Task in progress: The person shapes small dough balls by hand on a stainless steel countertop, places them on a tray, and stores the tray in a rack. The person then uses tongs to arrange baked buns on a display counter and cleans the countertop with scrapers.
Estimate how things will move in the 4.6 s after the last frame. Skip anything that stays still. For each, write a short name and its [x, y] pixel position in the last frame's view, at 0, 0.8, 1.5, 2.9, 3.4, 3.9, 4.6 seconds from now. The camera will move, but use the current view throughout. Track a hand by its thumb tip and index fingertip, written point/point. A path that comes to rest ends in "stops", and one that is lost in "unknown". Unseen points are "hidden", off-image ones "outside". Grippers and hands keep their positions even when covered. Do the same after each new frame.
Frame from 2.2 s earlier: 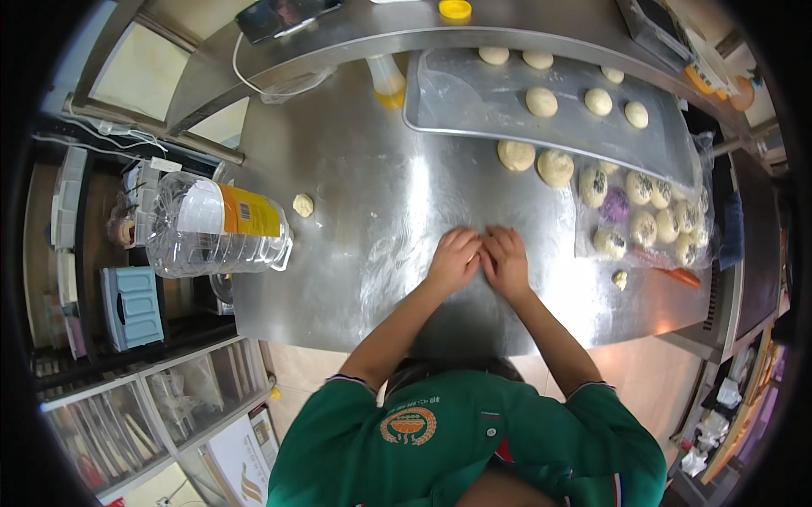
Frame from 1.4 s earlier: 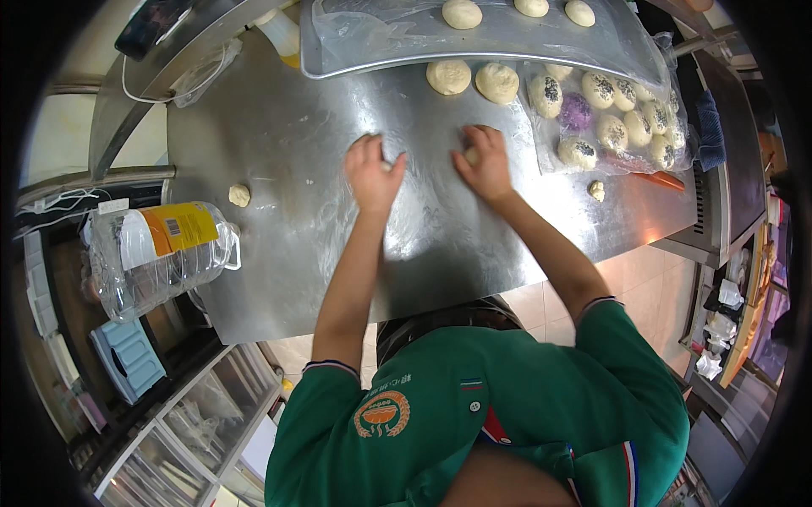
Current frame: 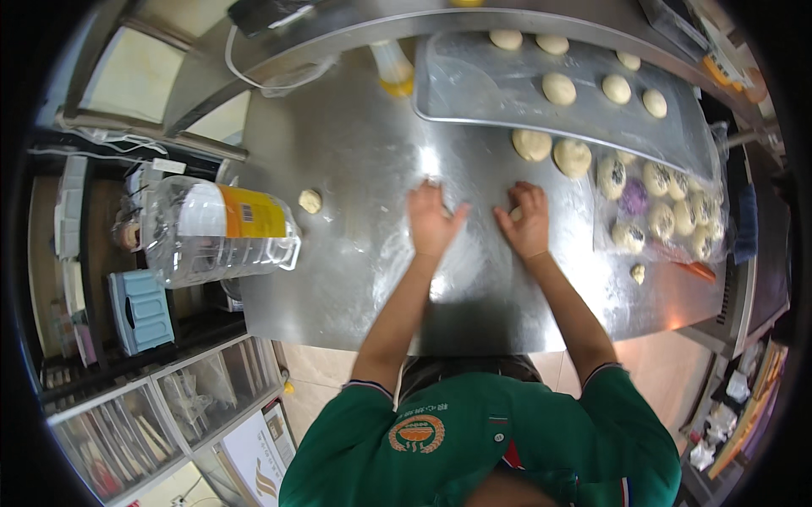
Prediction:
round pale dough ball: [431, 218] [438, 244] hidden hidden [432, 278] [434, 273] [447, 251]
round pale dough ball: [516, 214] [549, 233] hidden [525, 279] [536, 287] [548, 273] [541, 249]
left hand: [461, 208]/[441, 190] [449, 241]/[442, 225] [475, 275]/[474, 256] [460, 285]/[459, 269] [452, 286]/[449, 266] [445, 277]/[438, 259] [485, 237]/[479, 218]
right hand: [499, 216]/[510, 198] [536, 231]/[552, 214] [512, 277]/[514, 260] [520, 291]/[523, 274] [529, 294]/[536, 277] [539, 277]/[553, 258] [508, 233]/[520, 216]

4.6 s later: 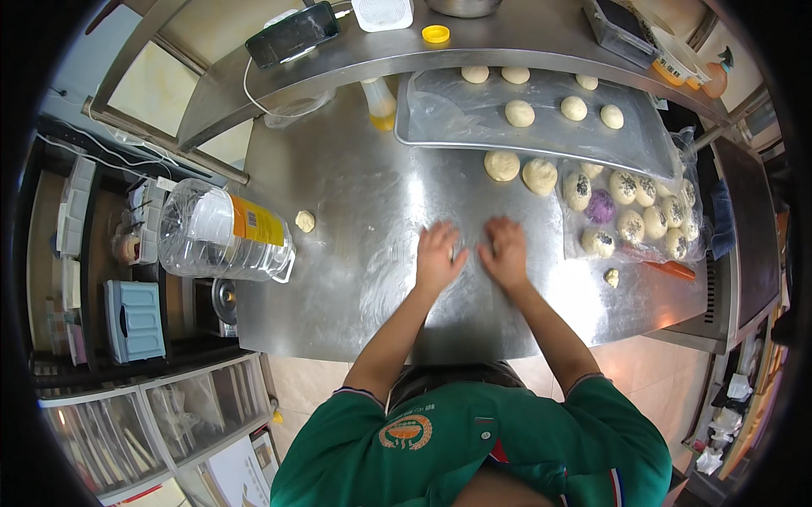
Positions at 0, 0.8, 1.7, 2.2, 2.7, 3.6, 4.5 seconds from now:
round pale dough ball: [429, 266] [442, 241] [442, 247] hidden hidden [451, 254] [461, 270]
round pale dough ball: [516, 259] [506, 235] hidden hidden hidden [524, 273] [524, 273]
left hand: [463, 252]/[457, 235] [462, 242]/[448, 225] [456, 244]/[448, 231] [463, 264]/[455, 250] [457, 296]/[452, 276] [429, 236]/[456, 228] [450, 242]/[475, 240]
right hand: [484, 247]/[494, 230] [494, 236]/[503, 221] [486, 246]/[494, 229] [484, 264]/[491, 250] [485, 287]/[486, 269] [499, 274]/[501, 256] [463, 268]/[464, 258]

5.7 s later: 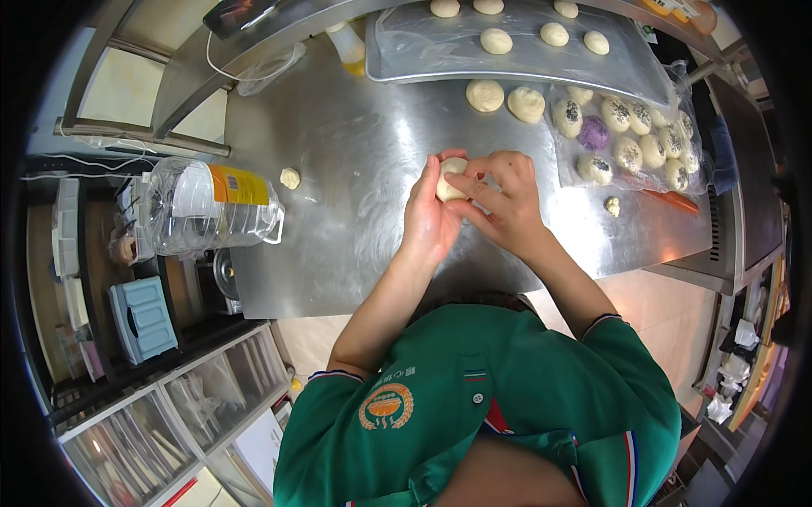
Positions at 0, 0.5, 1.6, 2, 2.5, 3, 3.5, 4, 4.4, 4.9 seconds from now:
round pale dough ball: hidden [418, 194] [426, 196] [444, 56] [438, 31] stops
round pale dough ball: [452, 179] [460, 189] [538, 24] hidden hidden hidden outside outside hidden hidden
small dough piece: [291, 177] [291, 177] [291, 177] [291, 177] [291, 177] [351, 176] [423, 209] hidden hidden hidden
left hand: [426, 158]/[459, 156] [444, 171]/[464, 168] [431, 203]/[431, 178] [447, 71]/[448, 40] [371, 99]/[359, 84] [350, 187]/[348, 173] [426, 236]/[417, 203] [396, 235]/[374, 204] [353, 272]/[337, 245] [346, 271]/[331, 246]
right hand: [464, 201]/[460, 175] [463, 199]/[463, 187] [537, 42]/[539, 13] outside [530, 135]/[523, 111] [570, 216]/[579, 195] [430, 216]/[423, 192] [407, 219]/[395, 204] [339, 206]/[336, 174] [419, 188]/[424, 164]

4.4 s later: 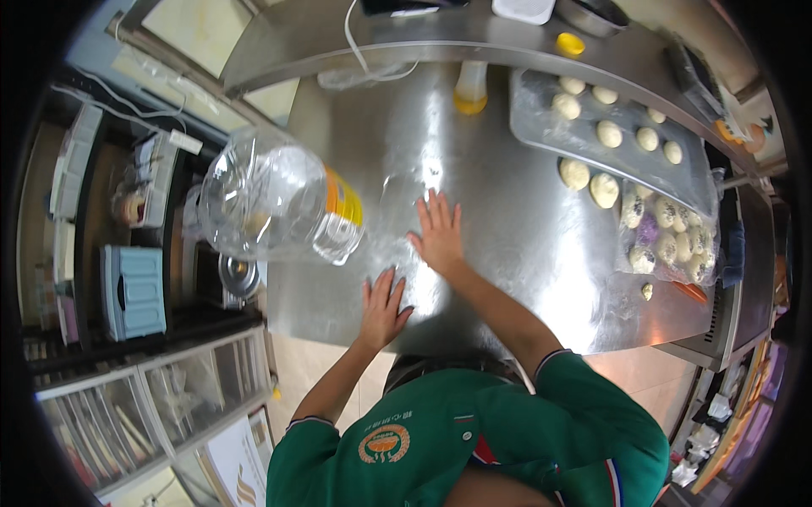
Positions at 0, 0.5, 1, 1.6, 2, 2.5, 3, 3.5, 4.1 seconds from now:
right hand: [412, 241]/[420, 208] [499, 244]/[510, 223] [497, 245]/[507, 226] [473, 240]/[482, 224] [482, 238]/[493, 225] [485, 239]/[497, 224] [491, 243]/[504, 226] [486, 254]/[495, 239] [488, 295]/[494, 286]

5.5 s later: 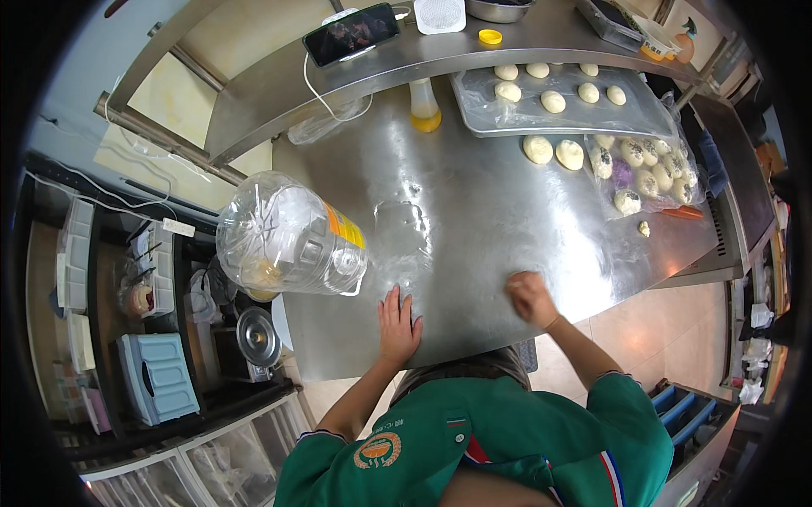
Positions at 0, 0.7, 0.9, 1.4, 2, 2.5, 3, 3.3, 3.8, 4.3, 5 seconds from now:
small dough piece: hidden hidden hidden hidden hidden hidden hidden [529, 283] [527, 268] [495, 245] [516, 237]
left hand: [420, 320]/[409, 297] [420, 319]/[409, 297] [420, 319]/[409, 297] [420, 318]/[408, 296] [420, 318]/[409, 297] [420, 320]/[410, 297] [420, 320]/[411, 298] [419, 319]/[409, 297] [437, 311]/[429, 288] [481, 237]/[501, 225] [525, 238]/[521, 219]
right hand: [510, 290]/[511, 278] [500, 242]/[507, 228] [506, 290]/[507, 278] [510, 292]/[513, 277] [516, 255]/[526, 241] [506, 250]/[517, 237] [504, 245]/[514, 232] [518, 281]/[524, 268] [517, 273]/[523, 258] [513, 252]/[513, 237] [541, 246]/[542, 232]

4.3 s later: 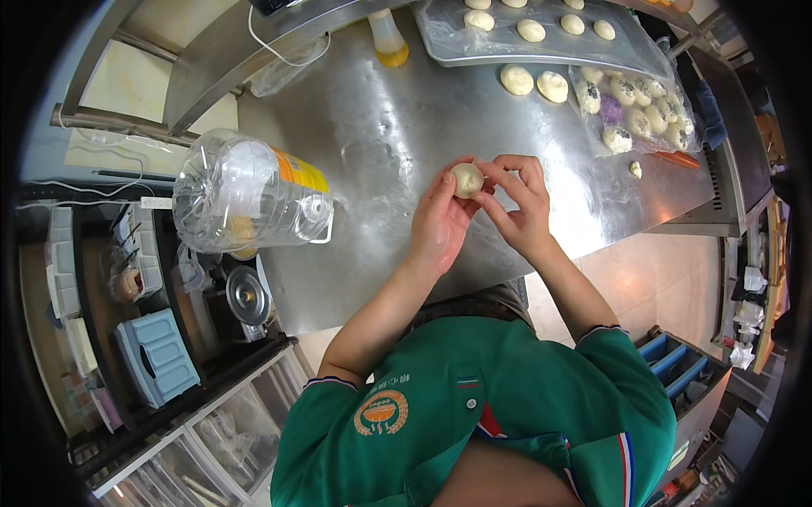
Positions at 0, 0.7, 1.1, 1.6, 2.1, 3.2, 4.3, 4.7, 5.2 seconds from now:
small dough piece: [466, 180] [493, 170] [482, 182] [556, 31] stops
tiny dough scrap: [636, 170] [636, 170] [636, 170] [629, 170] [622, 170] hidden [621, 39] stops
large clear plastic oil bottle with yellow label: [251, 194] [251, 194] [251, 194] [251, 194] [251, 194] [251, 194] [251, 194] [219, 146] [250, 127]
left hand: [447, 171]/[470, 157] [502, 172]/[496, 151] [474, 191]/[460, 159] [454, 216]/[438, 191] [454, 215]/[439, 190] [453, 213]/[439, 190] [259, 254]/[257, 240] [210, 192]/[222, 163] [233, 170]/[249, 150]
right hand: [485, 187]/[483, 170] [520, 180]/[520, 165] [491, 196]/[485, 180] [557, 30]/[559, 13] [616, 177]/[618, 162] [550, 165]/[548, 143] [390, 198]/[368, 146] [276, 179]/[264, 109] [287, 163]/[291, 107]

